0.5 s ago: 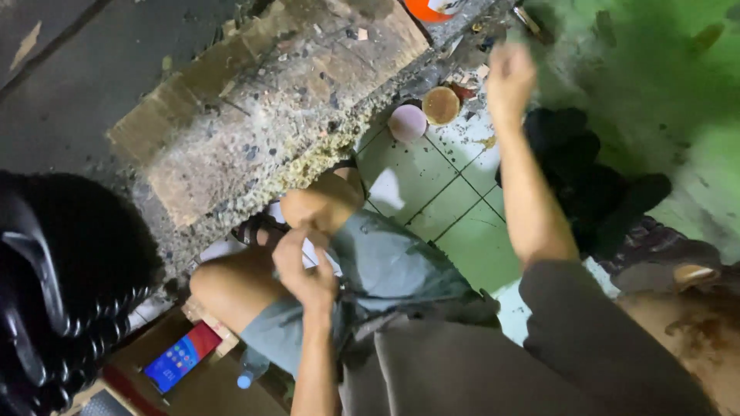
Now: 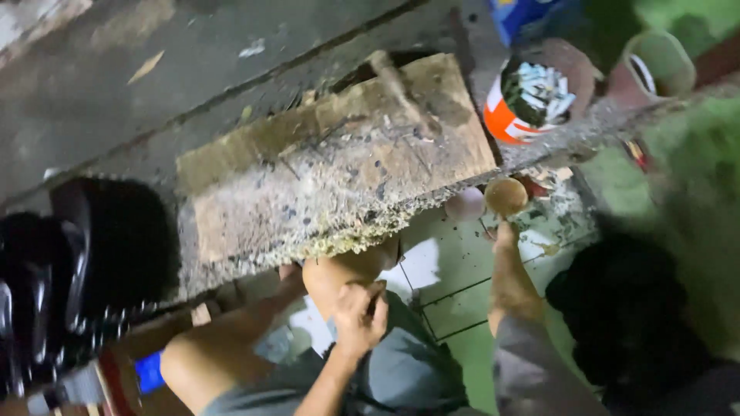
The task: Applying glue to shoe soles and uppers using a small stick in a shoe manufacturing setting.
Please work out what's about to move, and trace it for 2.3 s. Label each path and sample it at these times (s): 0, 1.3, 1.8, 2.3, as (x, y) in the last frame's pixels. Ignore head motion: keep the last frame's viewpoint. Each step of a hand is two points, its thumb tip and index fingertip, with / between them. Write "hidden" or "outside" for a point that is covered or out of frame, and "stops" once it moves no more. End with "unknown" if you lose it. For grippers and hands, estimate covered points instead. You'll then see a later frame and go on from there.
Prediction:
round cup of amber glue: (505, 195) (495, 185) (496, 190) (492, 258)
left hand: (381, 294)/(382, 287) (394, 288)/(390, 294) (394, 284)/(389, 294) (409, 294)/(401, 269)
right hand: (499, 217)/(498, 219) (496, 189)/(498, 203) (498, 203)/(500, 210) (519, 276)/(517, 278)

